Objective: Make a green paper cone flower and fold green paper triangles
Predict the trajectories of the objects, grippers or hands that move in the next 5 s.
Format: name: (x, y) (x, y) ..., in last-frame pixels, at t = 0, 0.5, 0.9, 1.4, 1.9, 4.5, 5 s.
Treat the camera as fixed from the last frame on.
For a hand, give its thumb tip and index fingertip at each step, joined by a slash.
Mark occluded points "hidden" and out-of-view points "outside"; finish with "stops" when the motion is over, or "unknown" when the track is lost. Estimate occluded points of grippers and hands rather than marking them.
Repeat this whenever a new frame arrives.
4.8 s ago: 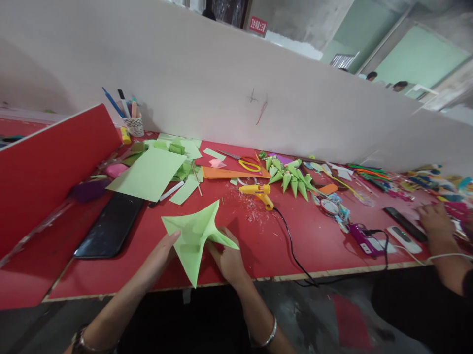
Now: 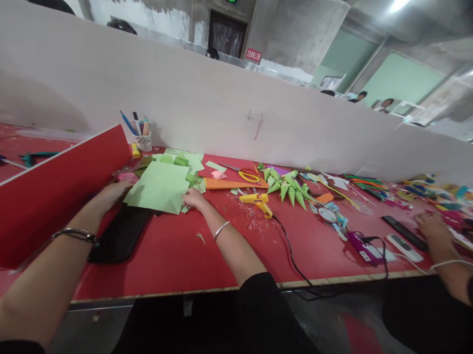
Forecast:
creased green paper square: (158, 193) (163, 186) (170, 194) (197, 219) (208, 230) (195, 230) (204, 227)
large green paper sheet: (167, 170) (172, 152) (174, 162) (198, 181) (211, 191) (184, 190) (172, 196)
left hand: (142, 180)/(142, 183) (151, 185)/(148, 185) (161, 206)/(160, 208) (188, 238)/(180, 258) (198, 249)/(185, 266) (172, 246)/(159, 267) unknown
right hand: (178, 195)/(179, 196) (182, 187)/(187, 184) (191, 188)/(190, 192) (217, 214)/(218, 221) (227, 228)/(229, 238) (218, 240)/(214, 241) (226, 236)/(221, 238)

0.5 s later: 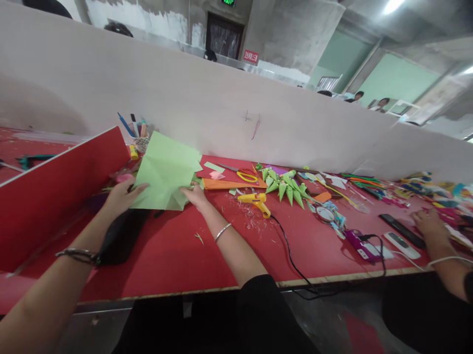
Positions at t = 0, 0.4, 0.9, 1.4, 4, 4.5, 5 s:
creased green paper square: (161, 187) (168, 195) (195, 219) (206, 230) (193, 230) (202, 227) (202, 235)
large green paper sheet: (170, 152) (171, 162) (195, 181) (209, 191) (181, 190) (169, 197) (156, 204)
left hand: (149, 186)/(146, 186) (159, 206)/(158, 209) (186, 239)/(179, 259) (197, 249)/(184, 267) (170, 247)/(158, 267) unknown
right hand: (181, 188)/(186, 184) (189, 189)/(188, 192) (215, 214)/(216, 221) (226, 227)/(227, 238) (217, 239)/(212, 241) (225, 236)/(220, 237) (228, 235)/(227, 238)

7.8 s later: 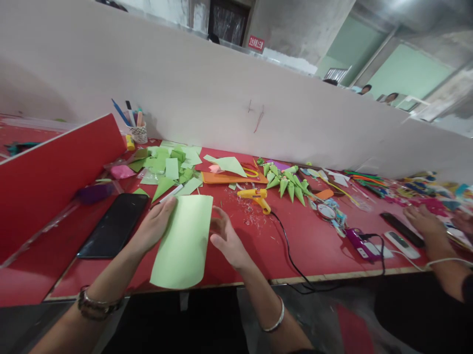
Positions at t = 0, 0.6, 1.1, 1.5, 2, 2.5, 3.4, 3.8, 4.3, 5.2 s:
large green paper sheet: (183, 241) (204, 237) (206, 240) (204, 240) (206, 234) (205, 236) (205, 237) (202, 235) (197, 234) (205, 230)
left hand: (177, 197)/(182, 208) (202, 233)/(206, 232) (205, 231)/(210, 234) (201, 227)/(203, 237) (203, 248)/(197, 266) (201, 251)/(187, 267) (199, 252)/(183, 267) (198, 248)/(182, 264) (194, 244)/(185, 258) (189, 242)/(186, 250)
right hand: (210, 237)/(213, 207) (214, 223)/(212, 219) (212, 228)/(214, 220) (210, 232)/(212, 219) (212, 227)/(216, 215) (217, 222)/(216, 216) (222, 218)/(218, 225) (214, 225)/(211, 229) (219, 249)/(205, 245) (203, 238)/(217, 241)

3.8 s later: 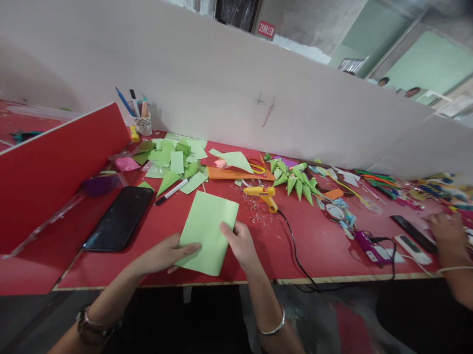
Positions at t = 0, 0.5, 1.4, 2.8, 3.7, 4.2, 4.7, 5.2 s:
large green paper sheet: (208, 232) (202, 231) (211, 226) (208, 228) (214, 223) (200, 237) (203, 243) (173, 244)
left hand: (204, 246)/(187, 260) (199, 241)/(190, 255) (194, 238)/(191, 245) (189, 251)/(188, 252) (195, 249)/(202, 250) (199, 231)/(200, 231) (202, 242)/(202, 251) (173, 244)/(172, 257)
right hand: (220, 223)/(217, 227) (225, 247)/(210, 243) (208, 235)/(222, 238) (211, 243)/(215, 240) (231, 230)/(227, 225) (220, 239)/(218, 235) (220, 221)/(214, 228) (203, 184)/(194, 181)

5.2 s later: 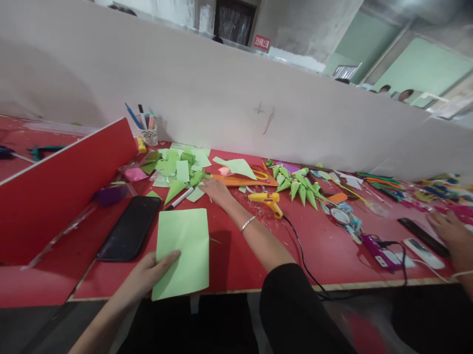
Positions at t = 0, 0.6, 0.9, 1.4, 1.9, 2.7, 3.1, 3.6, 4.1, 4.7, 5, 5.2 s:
large green paper sheet: (183, 252) (188, 247) (194, 252) (192, 246) (193, 247) (213, 249) (210, 250) (209, 250) (204, 244) (203, 255) (210, 264) (212, 276)
small green paper strip: (197, 193) (206, 188) (206, 221) (196, 200) (201, 179) stops
left hand: (184, 252)/(181, 265) (191, 247)/(187, 253) (197, 246)/(194, 250) (194, 248)/(193, 252) (195, 246)/(191, 258) (211, 234)/(210, 247) (209, 231)/(208, 243) (209, 235)/(209, 250) (203, 236)/(202, 251) (195, 231)/(186, 249) (192, 234)/(195, 221) (201, 244)/(205, 249)
right hand: (209, 191)/(200, 189) (213, 195)/(210, 198) (212, 214)/(224, 220) (208, 194)/(217, 205) (217, 197)/(212, 193) (229, 225)/(220, 233) (226, 226)/(217, 232) (233, 214)/(236, 231) (226, 223)/(224, 240) (216, 234)/(221, 250) (214, 241)/(225, 256) (205, 250)/(217, 259)

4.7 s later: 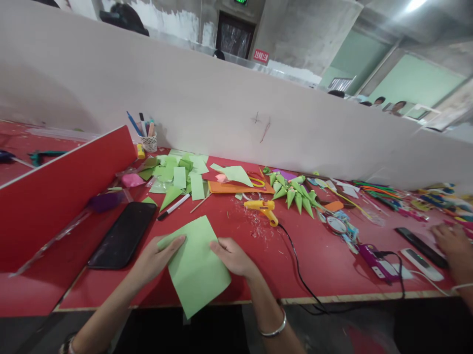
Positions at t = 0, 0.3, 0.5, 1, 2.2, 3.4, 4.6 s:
large green paper sheet: (196, 264) (202, 273) (204, 286) (215, 280) (205, 260) (202, 277) (197, 269)
left hand: (188, 239)/(179, 257) (185, 241)/(189, 228) (194, 252)/(198, 257) (175, 235)/(172, 245) (196, 240)/(177, 251) (198, 244)/(194, 253) (186, 250)/(176, 265)
right hand: (210, 242)/(214, 258) (207, 249)/(218, 264) (198, 258)/(211, 268) (210, 256)/(227, 266) (227, 231)/(224, 227) (201, 250)/(210, 253) (220, 242)/(220, 248)

